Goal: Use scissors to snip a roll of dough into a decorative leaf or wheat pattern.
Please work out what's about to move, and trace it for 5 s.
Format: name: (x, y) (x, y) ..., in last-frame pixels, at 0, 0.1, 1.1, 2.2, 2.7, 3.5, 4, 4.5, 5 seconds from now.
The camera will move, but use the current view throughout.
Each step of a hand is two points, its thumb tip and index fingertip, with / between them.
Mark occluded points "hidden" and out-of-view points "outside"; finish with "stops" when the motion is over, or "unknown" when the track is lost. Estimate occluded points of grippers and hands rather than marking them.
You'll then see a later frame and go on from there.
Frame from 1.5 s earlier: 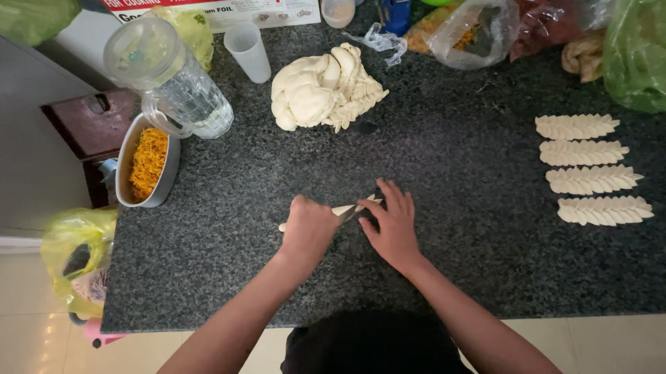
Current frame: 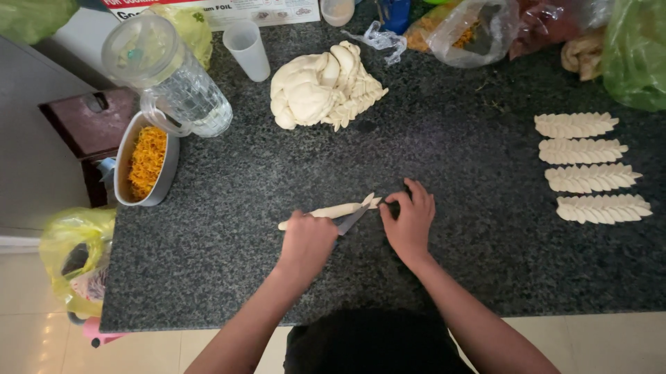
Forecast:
blue-handled scissors: (341, 228) (337, 227) (334, 219) (323, 226) (318, 227) (318, 225) (333, 219) stops
left hand: (316, 230)/(320, 236) (310, 227)/(314, 233) (313, 215)/(308, 219) (298, 226)/(301, 241) (292, 229)/(297, 238) (303, 219)/(295, 220) (310, 219)/(308, 222) (308, 219)/(306, 227) (315, 228)/(314, 235)
right hand: (382, 204)/(388, 203) (382, 203)/(388, 201) (371, 207)/(362, 204) (366, 199)/(367, 191) (364, 212)/(361, 195) (372, 211)/(364, 202) (364, 211)/(358, 207) (364, 210)/(358, 207) (355, 210)/(359, 206)

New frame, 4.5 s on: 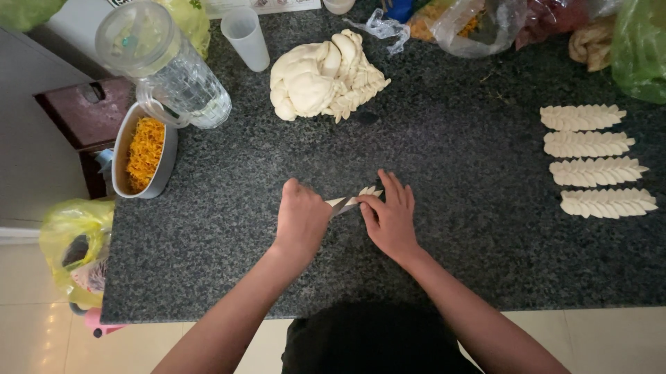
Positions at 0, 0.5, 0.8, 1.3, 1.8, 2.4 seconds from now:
blue-handled scissors: (334, 211) (335, 214) (336, 220) (335, 224) (335, 224) (317, 221)
left hand: (307, 211)/(305, 220) (314, 221)/(312, 228) (310, 221)/(310, 232) (308, 227)/(312, 236) (309, 224)/(308, 236) (294, 212)/(295, 212)
right hand: (363, 202)/(357, 199) (354, 202)/(359, 198) (365, 201)/(370, 201) (369, 201)/(374, 202) (371, 205)/(379, 204) (368, 201)/(363, 195)

